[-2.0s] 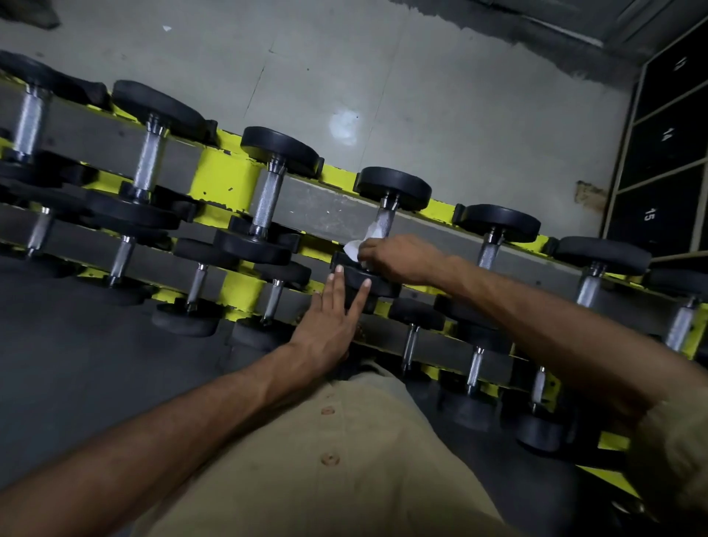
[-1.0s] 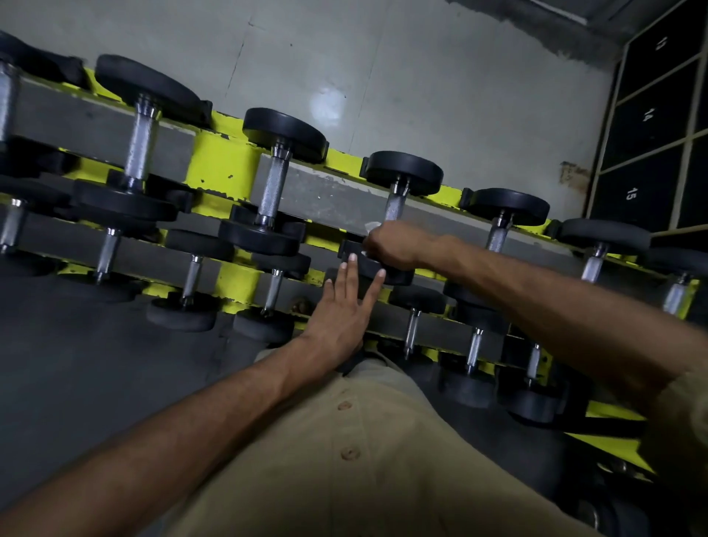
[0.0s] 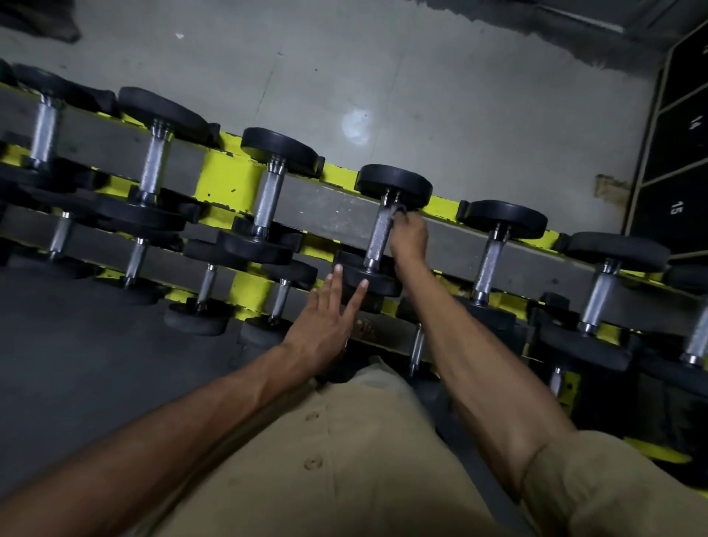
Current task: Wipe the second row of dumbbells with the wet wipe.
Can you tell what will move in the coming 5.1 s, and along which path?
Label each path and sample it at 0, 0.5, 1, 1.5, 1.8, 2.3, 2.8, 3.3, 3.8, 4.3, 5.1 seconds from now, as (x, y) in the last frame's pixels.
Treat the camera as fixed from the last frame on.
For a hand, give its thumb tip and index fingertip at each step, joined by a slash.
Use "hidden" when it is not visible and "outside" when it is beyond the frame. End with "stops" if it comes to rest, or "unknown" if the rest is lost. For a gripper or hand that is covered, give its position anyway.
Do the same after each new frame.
white wet wipe: (399, 213) (371, 205) (368, 206) (367, 221) (363, 232) (356, 251) (389, 243) (373, 213) (372, 214) (396, 212) hidden
left hand: (338, 323)/(356, 274) (338, 338)/(357, 275) (339, 338)/(357, 274) (349, 350)/(357, 275) (347, 345)/(359, 274) (348, 348)/(358, 274) (340, 346)/(358, 274) (338, 341)/(359, 275) (336, 345)/(359, 274) (336, 343)/(359, 274) (340, 349)/(359, 275)
right hand: (398, 216)/(389, 224) (400, 206)/(384, 199) (378, 224)/(374, 208) (368, 243)/(370, 243) (365, 237)/(372, 238) (365, 257)/(369, 256) (390, 250)/(381, 249) (396, 210)/(381, 203) (398, 214)/(376, 210) (401, 213)/(398, 212) (373, 236)/(371, 234)

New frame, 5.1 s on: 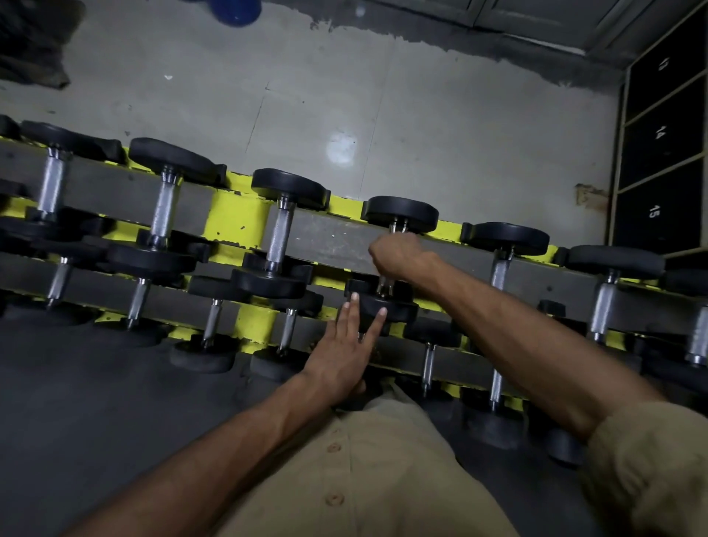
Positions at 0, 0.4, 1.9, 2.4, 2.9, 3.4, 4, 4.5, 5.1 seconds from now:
white wet wipe: hidden hidden (404, 242) (400, 237) (380, 246) (379, 246) (379, 246) (396, 259) (396, 271)
left hand: (362, 378)/(376, 303) (361, 381)/(376, 303) (355, 373)/(375, 303) (354, 378)/(375, 303) (355, 376)/(375, 303) (361, 377)/(375, 303) (353, 378)/(376, 303) (352, 376)/(376, 303) (348, 373)/(377, 304)
right hand: (383, 263)/(381, 260) (375, 287)/(378, 288) (405, 241)/(398, 243) (408, 241)/(404, 243) (388, 268)/(382, 257) (375, 275)/(376, 269) (393, 258)/(385, 253) (398, 263)/(397, 261) (396, 271)/(397, 283)

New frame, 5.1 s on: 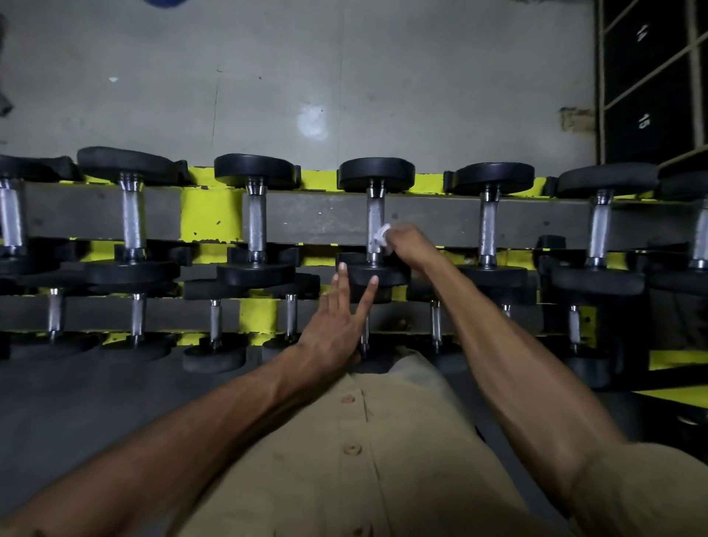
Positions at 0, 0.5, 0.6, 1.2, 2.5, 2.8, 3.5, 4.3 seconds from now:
white wet wipe: (382, 236) (449, 234) (478, 225) (472, 258) (499, 210) (492, 207) (464, 206) (480, 224)
left hand: (353, 347)/(368, 273) (406, 329)/(414, 267) (426, 326)/(435, 268) (506, 337)/(505, 273) (495, 341)/(509, 274) stops
right hand: (382, 236)/(384, 249) (454, 231)/(447, 228) (479, 224)/(470, 224) (491, 258)/(486, 255) (504, 207)/(500, 206) (491, 214)/(495, 210) (494, 201)/(481, 199) (489, 223)/(490, 224)

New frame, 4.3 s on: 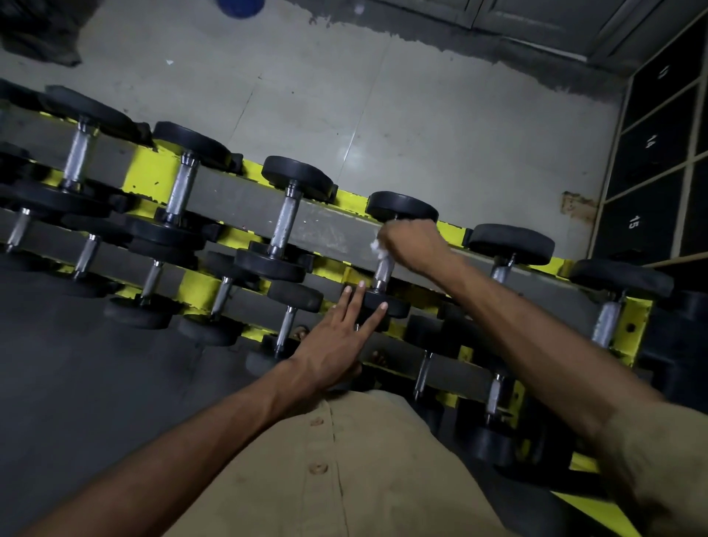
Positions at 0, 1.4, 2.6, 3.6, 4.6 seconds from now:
white wet wipe: (378, 247) (390, 277) (370, 277) (373, 243) (395, 266)
left hand: (356, 358)/(380, 299) (349, 346)/(376, 296) (335, 342)/(379, 298) (343, 346)/(378, 298) (340, 344)/(379, 297)
right hand: (386, 248)/(388, 251) (387, 287)/(385, 289) (384, 281)/(368, 277) (391, 238)/(388, 237) (399, 267)/(390, 271)

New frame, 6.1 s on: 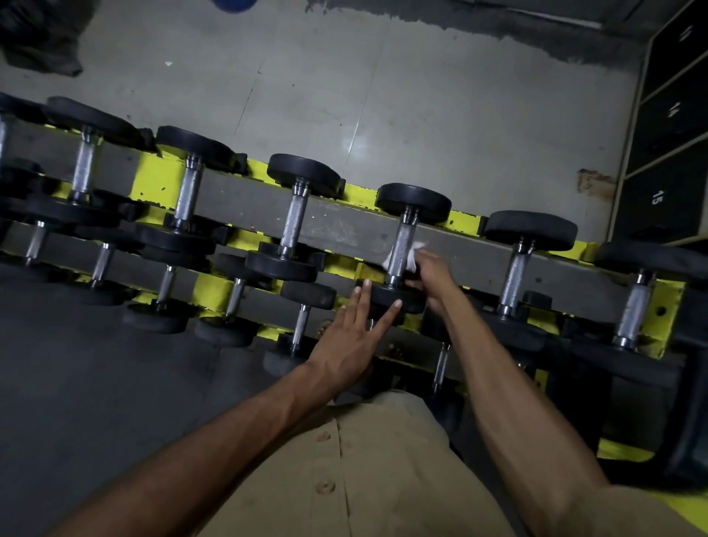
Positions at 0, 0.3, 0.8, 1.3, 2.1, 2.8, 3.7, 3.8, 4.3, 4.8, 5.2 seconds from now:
white wet wipe: (409, 258) (391, 228) (398, 227) (385, 265) (379, 279) (405, 266) (414, 255) (413, 264) (402, 273) (414, 249) (398, 260)
right hand: (410, 260)/(393, 260) (416, 227)/(400, 220) (411, 229)/(410, 222) (397, 262)/(388, 252) (388, 275)/(390, 281) (408, 284)/(389, 274) (413, 260)/(413, 256) (412, 267)/(411, 263) (407, 270)/(407, 265) (413, 248)/(402, 249) (408, 260)/(404, 259)

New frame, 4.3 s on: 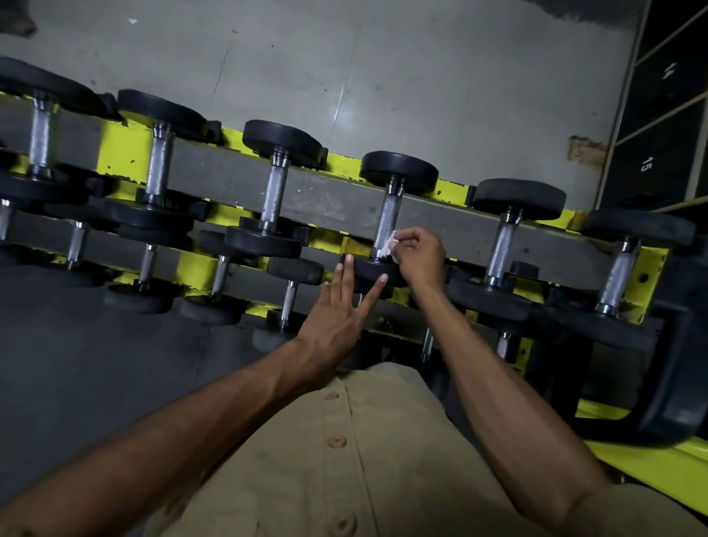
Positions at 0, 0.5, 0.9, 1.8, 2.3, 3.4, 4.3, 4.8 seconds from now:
white wet wipe: (388, 246) (400, 221) (384, 233) (372, 245) (367, 252) (378, 212) (376, 208) hidden
right hand: (393, 243)/(394, 238) (400, 220)/(388, 221) (394, 233)/(390, 231) (377, 208)/(376, 205) (379, 244)/(374, 241) (398, 216)/(383, 211) (400, 209)/(384, 195) (373, 241)/(374, 236)

